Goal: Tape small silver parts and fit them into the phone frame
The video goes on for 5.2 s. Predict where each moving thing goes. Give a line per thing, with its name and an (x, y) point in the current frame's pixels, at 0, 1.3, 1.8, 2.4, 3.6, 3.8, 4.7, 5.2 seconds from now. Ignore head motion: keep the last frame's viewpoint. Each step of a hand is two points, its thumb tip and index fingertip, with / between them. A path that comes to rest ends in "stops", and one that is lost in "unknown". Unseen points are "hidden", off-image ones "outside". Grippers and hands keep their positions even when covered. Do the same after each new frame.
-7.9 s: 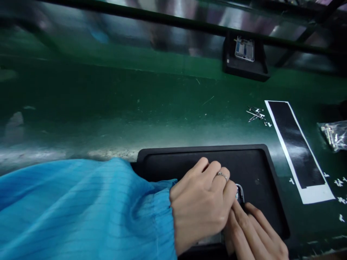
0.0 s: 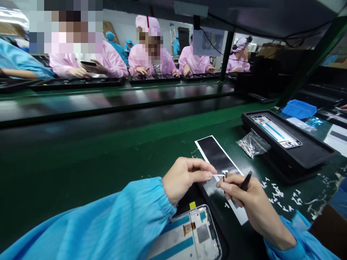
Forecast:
black tweezers: (245, 183) (278, 220) (283, 219) (317, 233) (275, 204) (275, 204) (282, 205) (286, 206)
small thin silver part: (219, 176) (230, 199) (238, 204) (253, 209) (239, 202) (240, 203) (243, 205) (243, 207)
left hand: (215, 177)/(216, 176) (227, 203)/(223, 220) (235, 212)/(227, 227) (251, 201)/(267, 229) (243, 215)/(242, 227) (242, 215)/(242, 228) (240, 200)/(245, 213) (240, 213)/(250, 211)
right hand: (219, 183)/(221, 196) (246, 203)/(238, 206) (247, 200)/(246, 200) (261, 206)/(262, 214) (253, 201)/(253, 202) (255, 201)/(254, 201) (267, 202)/(264, 204) (269, 202)/(268, 202)

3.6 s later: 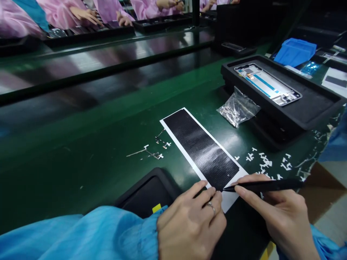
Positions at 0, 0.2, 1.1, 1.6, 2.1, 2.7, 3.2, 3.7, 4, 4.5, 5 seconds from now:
black tweezers: (265, 186) (265, 186) (274, 186) (281, 192) (281, 192) (282, 193) (284, 195) (300, 199) (292, 231) (276, 235) (295, 251)
small thin silver part: (219, 191) (220, 192) (224, 195) (225, 194) (224, 193) (225, 194) (226, 195) (231, 182) (230, 202) (218, 230) (223, 239)
small black tape strip: hidden hidden (229, 192) (229, 193) (228, 193) (228, 194) (229, 195) (232, 198) (234, 201) (221, 231) (226, 241)
left hand: (221, 217)/(224, 218) (220, 217)/(224, 218) (219, 190)/(227, 204) (221, 201)/(233, 198) (221, 200)/(233, 198) (226, 197)/(233, 203) (227, 199)/(233, 207) (230, 182)/(235, 191) (227, 198)/(226, 201) (215, 227)/outside (212, 232)/outside
right hand: (237, 186)/(237, 187) (239, 186)/(239, 185) (254, 186)/(251, 187) (258, 189)/(256, 187) (256, 193)/(255, 190) (253, 191)/(252, 188) (255, 196)/(257, 192) (259, 191)/(258, 193) (239, 214)/(237, 225) (226, 234)/(224, 243) (232, 246)/(230, 250)

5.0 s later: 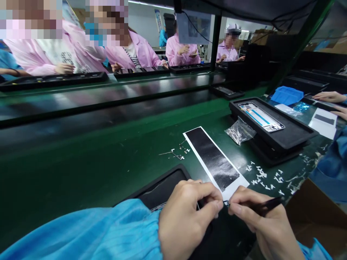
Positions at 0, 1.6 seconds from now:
small thin silver part: (225, 203) (178, 199)
small black tape strip: (227, 204) (179, 198)
left hand: (218, 200)/(220, 219) (168, 192)/(171, 208)
right hand: (230, 203)/(229, 213) (187, 226)/(184, 219)

